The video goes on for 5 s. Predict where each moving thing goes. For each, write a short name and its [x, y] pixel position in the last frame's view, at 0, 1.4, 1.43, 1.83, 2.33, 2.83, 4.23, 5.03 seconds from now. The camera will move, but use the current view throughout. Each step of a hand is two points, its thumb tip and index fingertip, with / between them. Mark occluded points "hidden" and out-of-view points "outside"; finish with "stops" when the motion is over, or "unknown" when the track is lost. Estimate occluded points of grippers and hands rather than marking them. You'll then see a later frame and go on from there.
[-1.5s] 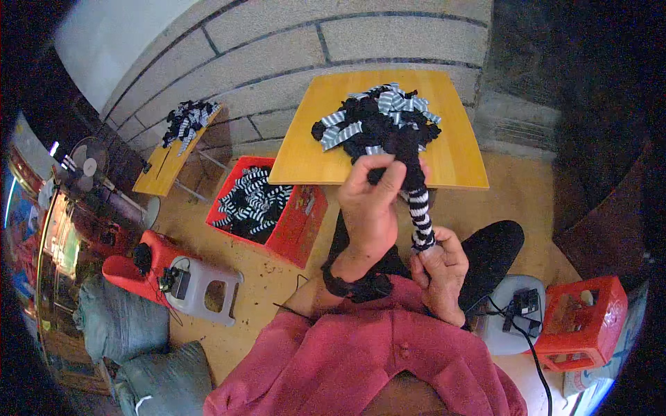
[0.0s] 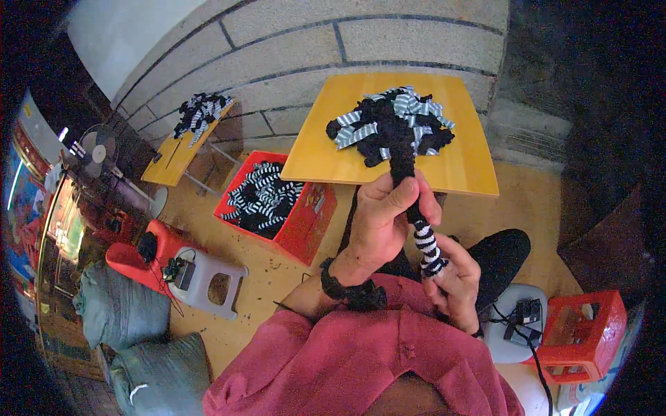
black and white striped fabric piece: [412, 206] [408, 200] [408, 200] [406, 207] [415, 199] [409, 206] [425, 189] [425, 192]
left hand: [404, 178]/[424, 193] [382, 151]/[399, 135] [381, 149]/[399, 135] [376, 164]/[407, 165] [403, 155]/[414, 139] [397, 167]/[415, 176] [408, 169]/[423, 162] [426, 177]/[431, 171]
right hand: [434, 272]/[434, 239] [431, 265]/[432, 234] [431, 265]/[434, 234] [427, 268]/[431, 235] [435, 265]/[441, 235] [433, 268]/[439, 235] [439, 254]/[434, 226] [438, 258]/[451, 226]

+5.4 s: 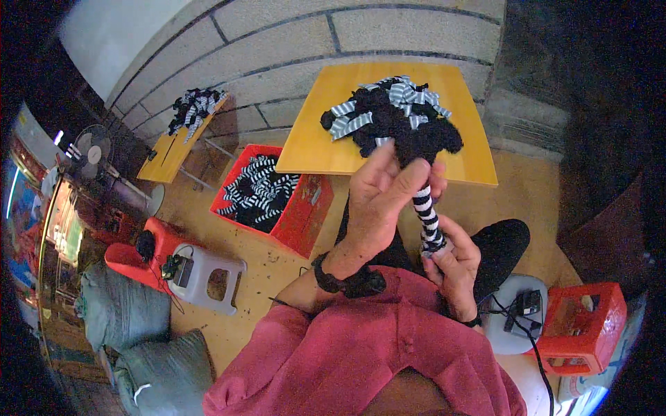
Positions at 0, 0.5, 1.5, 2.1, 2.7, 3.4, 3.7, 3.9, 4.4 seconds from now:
black and white striped fabric piece: [420, 182] [408, 192] [333, 163] [381, 170] [382, 191] [405, 198] [412, 197] [430, 188] [254, 179]
left hand: [420, 162]/[428, 149] [395, 145]/[411, 162] [321, 131]/[328, 141] [377, 154]/[382, 150] [366, 160]/[378, 158] [403, 174]/[409, 179] [422, 185]/[424, 189] [414, 207]/[418, 208] [252, 181]/[253, 179]
right hand: [433, 249]/[434, 218] [428, 246]/[435, 210] [480, 189]/[484, 181] [467, 163]/[469, 161] [403, 240]/[398, 237] [439, 189]/[436, 183] [436, 176]/[432, 175] [453, 158]/[448, 160] [410, 146]/[409, 145]

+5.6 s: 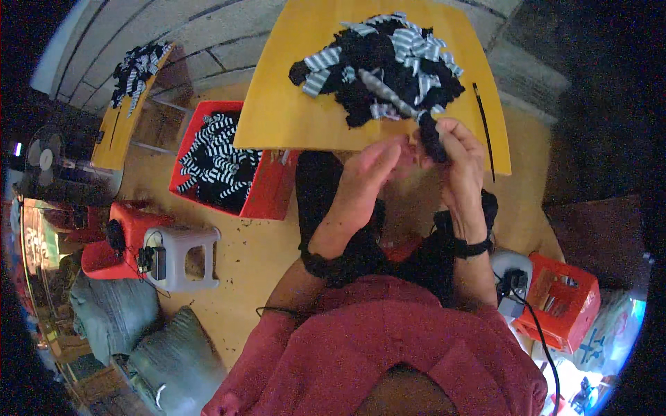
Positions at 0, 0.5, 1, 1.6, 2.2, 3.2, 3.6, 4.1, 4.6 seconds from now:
black and white striped fabric piece: [406, 109] [420, 186] [422, 214] [428, 219] [418, 233] [414, 238] [422, 229] [411, 225] [420, 222]
left hand: [396, 149]/[403, 143] [405, 172]/[413, 164] [418, 220]/[424, 200] [413, 228]/[410, 231] [415, 237]/[413, 236] [409, 239]/[406, 238] [405, 231]/[407, 221] [408, 242]/[405, 228] [407, 234]/[405, 222]
right hand: [443, 125]/[436, 124] [436, 225]/[444, 207] [455, 219]/[452, 201] [436, 230]/[440, 220] [423, 244]/[421, 233] [428, 240]/[422, 240] [409, 245]/[410, 246] [420, 234]/[420, 236] [423, 237]/[417, 235]

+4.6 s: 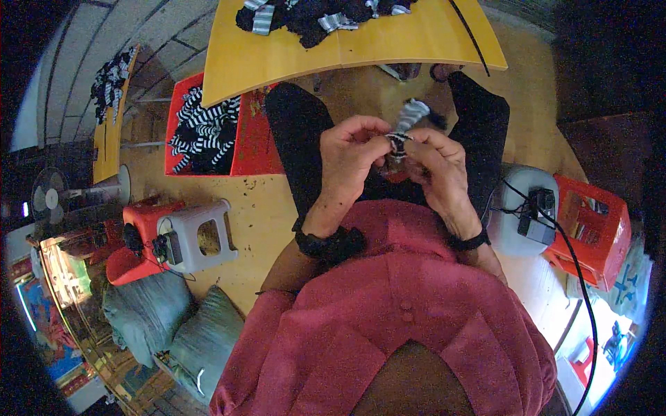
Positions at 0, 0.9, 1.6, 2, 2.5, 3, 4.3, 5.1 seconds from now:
black and white striped fabric piece: [404, 125] [393, 116] [390, 116] [400, 125] [402, 123] [395, 146] [405, 143] [402, 153]
left hand: [391, 142]/[386, 128] [398, 145]/[391, 131] [384, 133]/[373, 117] [391, 148]/[385, 129] [386, 137]/[385, 130] [389, 163]/[392, 136] [389, 155]/[388, 141] [393, 163]/[390, 143]
right hand: [411, 142]/[404, 141] [412, 141]/[409, 131] [407, 143]/[406, 136] [413, 136]/[411, 127] [408, 146]/[408, 141] [418, 136]/[416, 128] [415, 165]/[410, 155] [423, 151]/[417, 146]

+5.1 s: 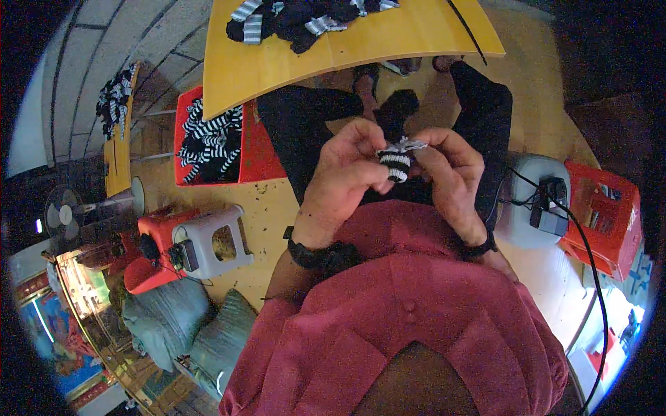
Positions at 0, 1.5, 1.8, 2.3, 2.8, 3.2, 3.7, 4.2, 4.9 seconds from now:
black and white striped fabric piece: [396, 154] [397, 162] [398, 159] [411, 150] [404, 147] [413, 161] [406, 155] [413, 171] [409, 151]
left hand: [387, 166]/[383, 145] [383, 149]/[376, 130] [385, 150]/[375, 131] [396, 152]/[385, 127] [388, 143]/[387, 132] [393, 153]/[391, 144] [390, 150]/[382, 131] [403, 162]/[405, 151] [384, 144]/[398, 141]
right hand: [420, 150]/[413, 146] [422, 160]/[418, 158] [417, 156]/[415, 153] [431, 139]/[428, 140] [421, 142]/[421, 143] [418, 136]/[414, 136] [427, 140]/[425, 140] [421, 139]/[421, 134] [419, 127]/[413, 126]

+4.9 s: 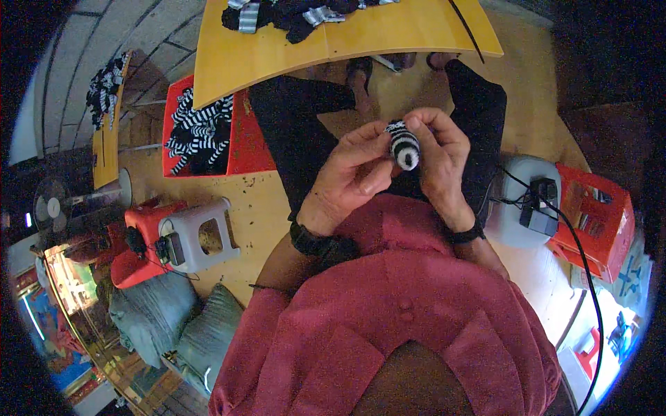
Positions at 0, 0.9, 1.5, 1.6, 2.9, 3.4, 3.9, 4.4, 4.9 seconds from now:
thin black rod: [465, 22] [465, 22] [451, 1] [449, 0] [379, 141] [381, 154] [383, 170] hidden hidden
black and white striped fabric piece: [404, 145] [403, 115] [340, 81] [335, 81] [314, 104] [344, 103] [297, 121] [359, 125] [367, 137]
left hand: [378, 136]/[393, 134] [393, 103]/[401, 92] [311, 63]/[339, 61] [305, 64]/[331, 64] [276, 50]/[310, 71] [367, 85]/[382, 114] [252, 49]/[299, 71] [337, 78]/[356, 105] [282, 53]/[326, 79]
right hand: [414, 121]/[408, 120] [409, 117]/[399, 113] [459, 16]/[470, 12] [459, 20]/[470, 19] [425, 171]/[423, 162] [412, 181]/[412, 175] [406, 171]/[401, 169] [414, 176]/[412, 174] [414, 173]/[411, 173]

